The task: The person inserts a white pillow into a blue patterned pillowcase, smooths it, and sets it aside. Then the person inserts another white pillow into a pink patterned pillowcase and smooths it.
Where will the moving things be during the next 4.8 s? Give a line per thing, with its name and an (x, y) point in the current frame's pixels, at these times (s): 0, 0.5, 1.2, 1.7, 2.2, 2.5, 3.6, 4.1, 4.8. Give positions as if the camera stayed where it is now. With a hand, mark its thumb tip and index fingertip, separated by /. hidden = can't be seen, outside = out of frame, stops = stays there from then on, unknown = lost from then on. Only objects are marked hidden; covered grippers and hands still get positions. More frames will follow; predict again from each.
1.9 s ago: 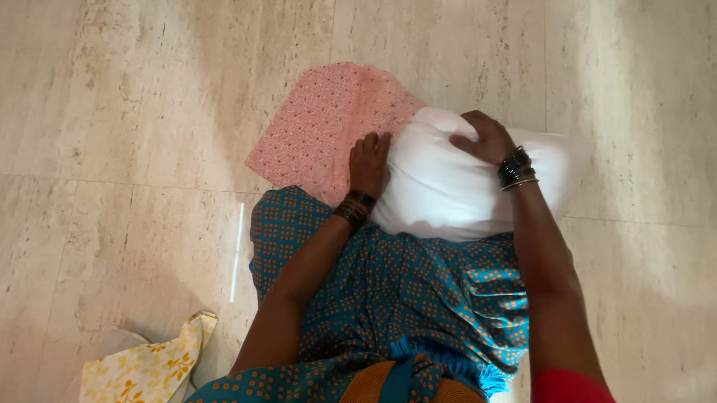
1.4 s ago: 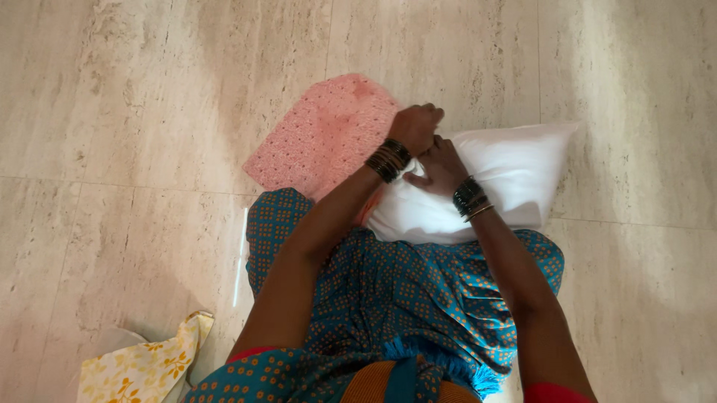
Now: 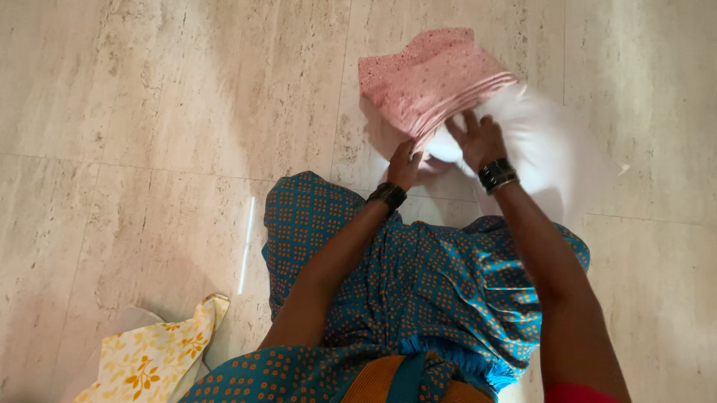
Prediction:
white pillow: (521, 151) (596, 176) (462, 239) (469, 238) (466, 236) (422, 245) (385, 252) (414, 250) (433, 232)
pink patterned pillowcase: (431, 81) (450, 74) (428, 107) (411, 140) (399, 134) (391, 123) (383, 133) (398, 144) (410, 108)
left hand: (421, 150)/(416, 139) (446, 30)/(441, 7) (375, 143)/(378, 138) (418, 224)/(411, 211) (394, 227)/(409, 209) (397, 154)/(399, 143) (453, 210)/(445, 202) (425, 211)/(425, 164) (349, 163)/(345, 153)
right hand: (467, 135)/(449, 116) (543, 50)/outside (397, 179)/(393, 147) (388, 164)/(389, 137) (508, 172)/(510, 174) (449, 182)/(459, 153) (389, 199)/(396, 170) (429, 209)/(429, 188) (459, 172)/(453, 163)

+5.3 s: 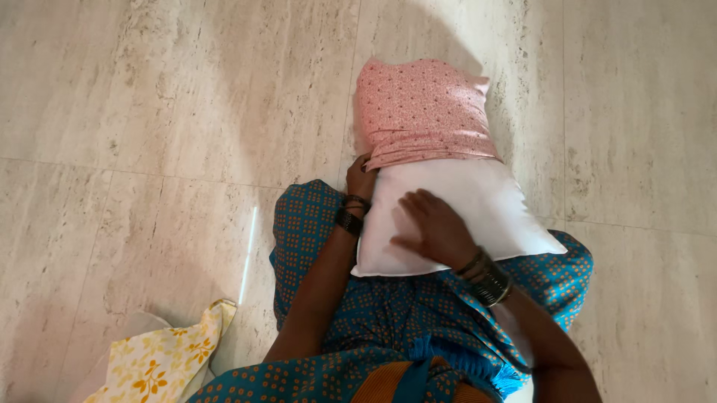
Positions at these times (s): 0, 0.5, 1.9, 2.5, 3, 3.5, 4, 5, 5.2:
white pillow: (454, 201) (462, 187) (448, 167) (381, 166) (376, 155) (376, 152) (356, 173) (429, 154) (427, 164)
pink patterned pillowcase: (426, 112) (402, 104) (411, 88) (392, 79) (392, 71) (393, 73) (409, 105) (450, 99) (451, 100)
left hand: (375, 162)/(373, 155) (399, 176)/(397, 159) (389, 175)/(368, 158) (403, 186)/(407, 185) (397, 184)/(398, 175) (398, 186)/(398, 174) (417, 196)/(415, 185) (398, 169)/(393, 155) (401, 177)/(397, 166)
right hand: (402, 240)/(405, 197) (409, 214)/(406, 180) (383, 185)/(386, 158) (430, 180)/(431, 165) (435, 148)/(437, 142) (433, 158)/(434, 151) (436, 197)/(433, 188) (512, 167)/(517, 165) (499, 160)/(505, 157)

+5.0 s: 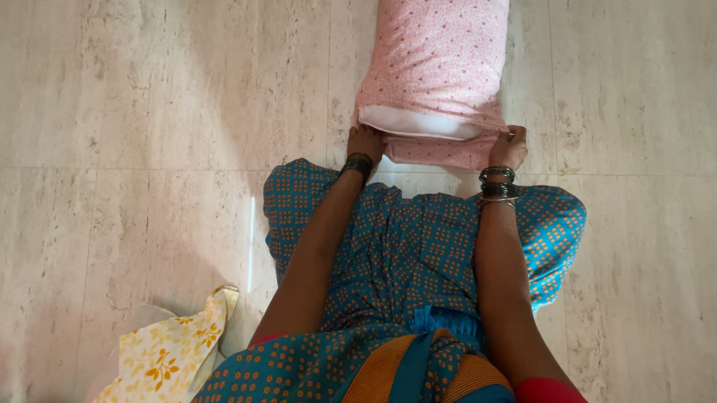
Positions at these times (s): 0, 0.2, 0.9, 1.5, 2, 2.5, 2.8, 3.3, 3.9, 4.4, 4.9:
white pillow: (417, 123) (415, 134) (407, 167) hidden hidden hidden hidden hidden hidden hidden hidden
pink patterned pillowcase: (435, 62) (435, 62) (430, 65) (427, 83) (418, 83) (416, 87) (416, 82) (417, 83) (422, 89) (420, 86) (418, 72)
left hand: (386, 142)/(380, 127) (389, 150)/(384, 139) (394, 182)/(391, 170) (376, 158)/(369, 150) (380, 157)/(379, 149) (384, 168)/(379, 172) (383, 162)/(378, 157) (378, 143)/(376, 131) (372, 181)/(357, 181) (382, 199)/(374, 193) (417, 205)/(428, 193)
right hand: (504, 129)/(509, 127) (490, 123)/(495, 119) (407, 167)/(399, 160) (510, 134)/(512, 127) (520, 120)/(517, 118) (522, 111)/(522, 118) (493, 135)/(498, 127) (482, 130)/(488, 130) (490, 178)/(501, 182) (514, 116)/(526, 113) (408, 109)/(414, 98)

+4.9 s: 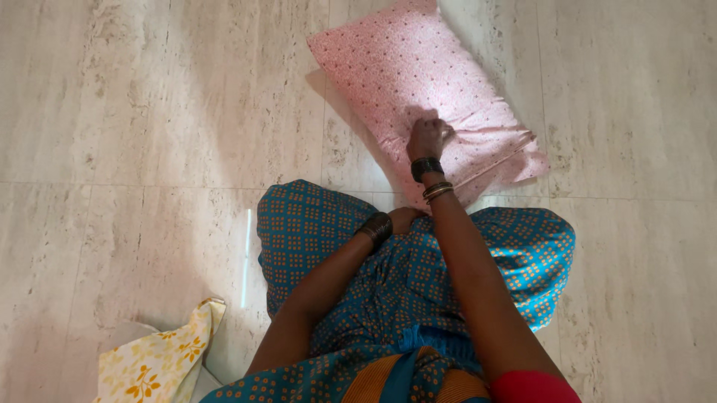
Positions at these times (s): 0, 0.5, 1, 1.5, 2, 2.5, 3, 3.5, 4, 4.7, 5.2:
pink patterned pillowcase: (423, 101) (384, 133) (384, 133) (378, 135) (378, 141) (366, 125) (368, 117) (370, 116) (370, 114) (376, 116) (374, 109)
left hand: (422, 227)/(433, 216) (399, 133)/(392, 106) (377, 135)/(370, 106) (377, 142)/(369, 114) (381, 143)/(370, 109) (385, 143)/(370, 108) (385, 147)/(375, 111) (322, 108)/(300, 85) (285, 108)/(272, 123) (283, 110)/(275, 119) (282, 110)/(273, 117)
right hand: (414, 135)/(420, 124) (408, 191)/(406, 189) (376, 146)/(384, 136) (387, 119)/(414, 98) (441, 137)/(471, 129) (410, 82)/(437, 71) (409, 112)/(438, 100) (428, 134)/(457, 127) (404, 118)/(429, 105) (412, 75)/(437, 61) (381, 108)/(405, 88)

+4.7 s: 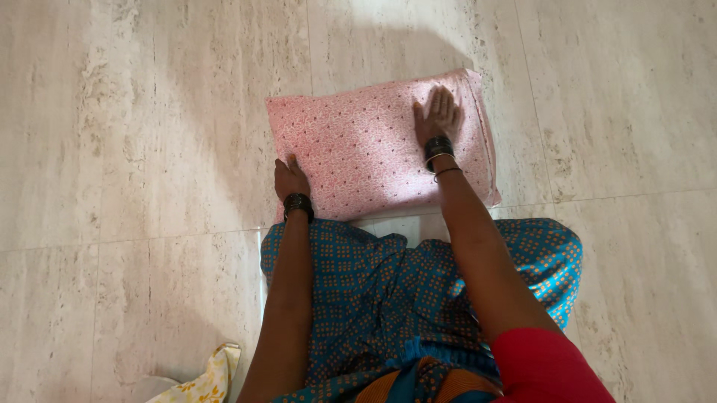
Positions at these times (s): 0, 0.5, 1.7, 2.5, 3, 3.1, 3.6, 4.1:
pink patterned pillowcase: (383, 148) (380, 142) (391, 131) (443, 132) (439, 132) (436, 131) (390, 108) (388, 142)
left hand: (291, 155)/(284, 164) (290, 156)/(281, 162) (314, 157)/(290, 154) (365, 181)/(356, 182) (372, 183)/(361, 181) (371, 183)/(362, 185) (333, 180)/(326, 178) (385, 145)/(374, 117)
right hand: (414, 104)/(437, 87) (388, 141)/(409, 118) (403, 159)/(414, 133) (400, 158)/(411, 131) (491, 131)/(488, 150) (484, 119)/(490, 133) (403, 164)/(397, 159) (402, 203)/(394, 201)

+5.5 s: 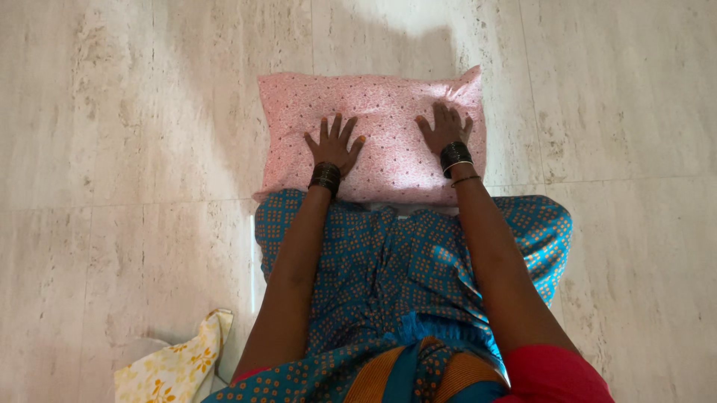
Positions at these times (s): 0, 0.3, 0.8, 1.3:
left hand: (364, 139)/(354, 117) (378, 132)/(362, 106) (384, 132)/(370, 110) (383, 130)/(369, 106)
right hand: (418, 118)/(438, 101) (420, 132)/(437, 107) (400, 134)/(412, 109) (391, 146)/(397, 119)

